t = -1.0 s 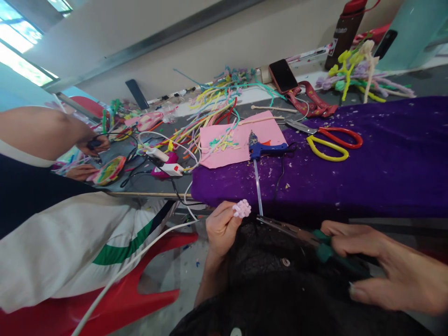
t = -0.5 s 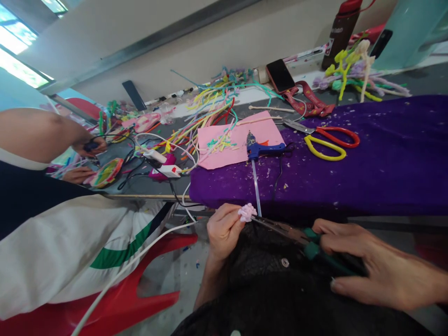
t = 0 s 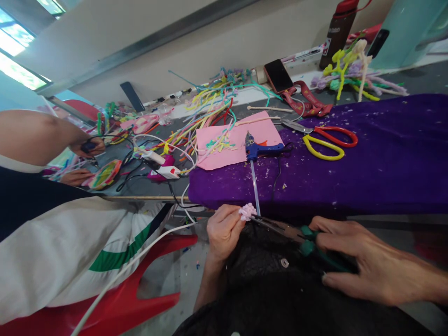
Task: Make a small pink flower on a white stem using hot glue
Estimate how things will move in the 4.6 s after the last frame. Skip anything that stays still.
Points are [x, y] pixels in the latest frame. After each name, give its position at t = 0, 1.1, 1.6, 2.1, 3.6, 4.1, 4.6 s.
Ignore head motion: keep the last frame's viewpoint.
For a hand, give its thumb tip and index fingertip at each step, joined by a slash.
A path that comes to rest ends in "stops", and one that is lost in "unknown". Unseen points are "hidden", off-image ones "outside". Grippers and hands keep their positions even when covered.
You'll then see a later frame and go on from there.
pink flower on white stem: [247, 212] [244, 210] [242, 213] [245, 213] [248, 214] [234, 216] [245, 217]
green-handled pliers: hidden [304, 241] hidden hidden [307, 247] [304, 249] [302, 251]

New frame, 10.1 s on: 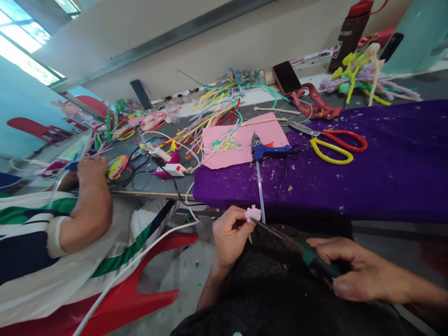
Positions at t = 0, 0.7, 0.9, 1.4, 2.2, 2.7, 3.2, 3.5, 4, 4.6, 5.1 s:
pink flower on white stem: [253, 215] [252, 211] [251, 210] [253, 209] [256, 210] [257, 212] [257, 211] [248, 207] [241, 209] [242, 207] [251, 211]
green-handled pliers: [307, 252] [306, 249] [310, 254] [302, 247] [301, 244] [300, 246] [300, 244] [309, 249] [307, 245] [306, 245] [311, 249]
left hand: [254, 221]/[253, 221] [253, 216]/[251, 217] [254, 215]/[249, 216] [253, 216]/[250, 220] [253, 217]/[252, 221] [252, 218]/[253, 222] [254, 216]/[253, 220] [250, 213]/[249, 213] [244, 213]/[248, 210] [244, 214]/[253, 215] [252, 219]/[259, 225]
right hand: [338, 295]/[336, 289] [336, 293]/[339, 289] [339, 298]/[340, 295] [331, 284]/[325, 281] [325, 278]/[322, 279] [326, 281]/[321, 282] [322, 279]/[329, 281] [333, 287]/[334, 288] [327, 282]/[337, 284] [327, 282]/[338, 282] [334, 289]/[348, 287]

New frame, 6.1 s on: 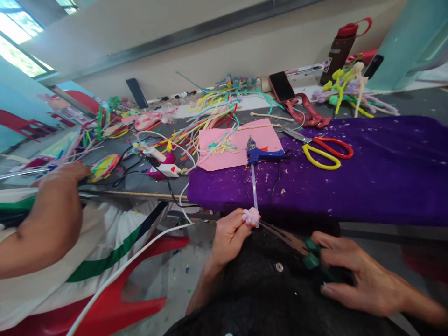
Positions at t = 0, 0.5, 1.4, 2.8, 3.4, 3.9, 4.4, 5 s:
green-handled pliers: [307, 251] [304, 250] [302, 249] [323, 255] [321, 257] [317, 257] [315, 254] [313, 254]
left hand: [250, 223]/[259, 223] [251, 224]/[259, 227] [255, 224]/[262, 232] [252, 224]/[262, 227] [263, 229]/[268, 237] [260, 226]/[269, 226] [260, 226]/[267, 226] [259, 225]/[260, 232]
right hand: [325, 285]/[334, 284] [321, 283]/[328, 282] [317, 280]/[328, 282] [349, 299]/[363, 290] [350, 305]/[360, 289] [337, 297]/[356, 288] [334, 292]/[353, 285] [332, 292]/[351, 285]

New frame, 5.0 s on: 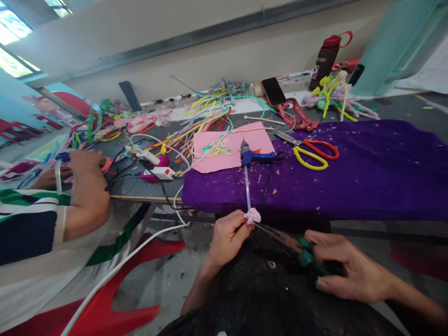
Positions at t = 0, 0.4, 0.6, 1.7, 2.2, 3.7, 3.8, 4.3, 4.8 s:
pink flower on white stem: [253, 216] [254, 216] [255, 215] [255, 215] [253, 211] [246, 208] [252, 209] [252, 213] [245, 207]
green-handled pliers: [302, 250] [303, 250] [301, 248] [300, 251] [297, 246] [280, 189] [282, 184] [309, 201] [313, 239]
left hand: [252, 225]/[253, 231] [252, 224]/[255, 228] [252, 223]/[254, 229] [252, 222]/[255, 230] [251, 220]/[254, 228] [249, 216]/[255, 213] [252, 218]/[257, 216] [255, 222]/[256, 223] [250, 215]/[245, 218]
right hand: [319, 285]/[337, 277] [321, 284]/[338, 274] [319, 282]/[335, 273] [321, 273]/[324, 278] [314, 272]/[322, 276] [291, 213]/[300, 212] [290, 205]/[298, 203] [318, 232]/[326, 227] [328, 276]/[330, 267]

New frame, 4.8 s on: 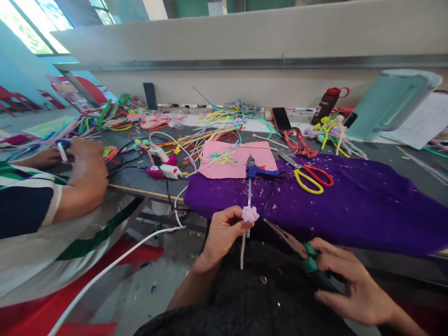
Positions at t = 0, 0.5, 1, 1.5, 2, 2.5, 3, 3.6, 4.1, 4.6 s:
pink flower on white stem: [250, 215] [253, 217] [244, 205] [240, 205] [246, 209] [249, 221] [261, 230] [263, 229] [261, 229] [259, 226]
green-handled pliers: [307, 256] [296, 255] [284, 207] [279, 191] stops
red and yellow scissors: [302, 171] [302, 171] [302, 171] [302, 171] [302, 170] [321, 183] [322, 240] [307, 252] stops
left hand: [254, 223]/[248, 225] [256, 225]/[251, 227] [247, 213]/[250, 213] [246, 213]/[247, 214] [250, 217]/[252, 218] [250, 227]/[253, 229] [256, 233]/[262, 235] [255, 232]/[263, 233] [253, 232]/[259, 231] [250, 230]/[257, 225]
right hand: [320, 292]/[322, 283] [313, 291]/[314, 282] [292, 225]/[298, 224] [295, 190]/[296, 189] [307, 177]/[306, 168] [333, 196]/[328, 176] [328, 278]/[315, 212] [310, 271]/[299, 225] [311, 266]/[298, 227] [311, 266]/[298, 228]

